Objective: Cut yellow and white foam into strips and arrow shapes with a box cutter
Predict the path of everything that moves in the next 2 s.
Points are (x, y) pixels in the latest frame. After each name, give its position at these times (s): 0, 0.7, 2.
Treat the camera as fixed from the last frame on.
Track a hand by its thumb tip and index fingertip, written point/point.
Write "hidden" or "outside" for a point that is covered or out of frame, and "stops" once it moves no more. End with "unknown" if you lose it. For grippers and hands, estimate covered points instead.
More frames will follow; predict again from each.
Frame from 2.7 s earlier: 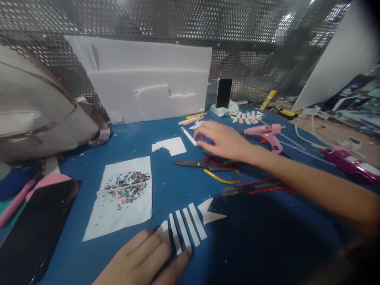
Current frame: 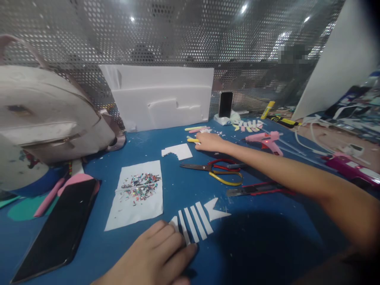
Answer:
yellow marker: (195, 141) (192, 164) (191, 160)
white pen with green ends: (194, 140) (187, 168) (181, 176)
right hand: (195, 144)/(195, 140) (187, 175)/(181, 177) (189, 160)/(185, 168)

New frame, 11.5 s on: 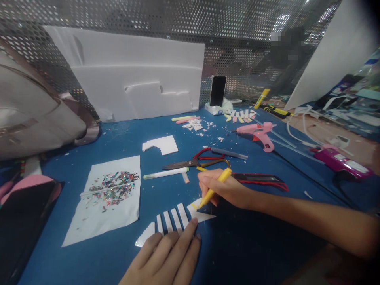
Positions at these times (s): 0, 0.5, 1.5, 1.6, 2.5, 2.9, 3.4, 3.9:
yellow marker: (214, 189) (213, 187) (167, 143) (166, 145) (176, 146) stops
light pink glue gun: (259, 132) (259, 132) (259, 132) (259, 132) (258, 129) (263, 126) (255, 124) (258, 126)
left hand: (192, 269)/(198, 240) (192, 270)/(198, 238) outside/(201, 243) outside/(201, 243) outside/(212, 252) (207, 233)/(221, 213) (206, 243)/(225, 222) (199, 251)/(220, 231)
right hand: (199, 180)/(206, 199) (200, 178)/(201, 193) (174, 147)/(170, 146) (183, 151)/(174, 147) (256, 137)/(258, 143) (261, 132)/(264, 140) (254, 133)/(258, 137) (257, 135)/(261, 139)

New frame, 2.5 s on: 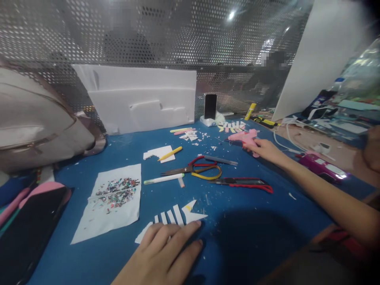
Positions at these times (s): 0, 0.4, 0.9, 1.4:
left hand: (194, 283)/(201, 244) (194, 221)/(206, 206) (194, 230)/(209, 213) (188, 237)/(206, 221)

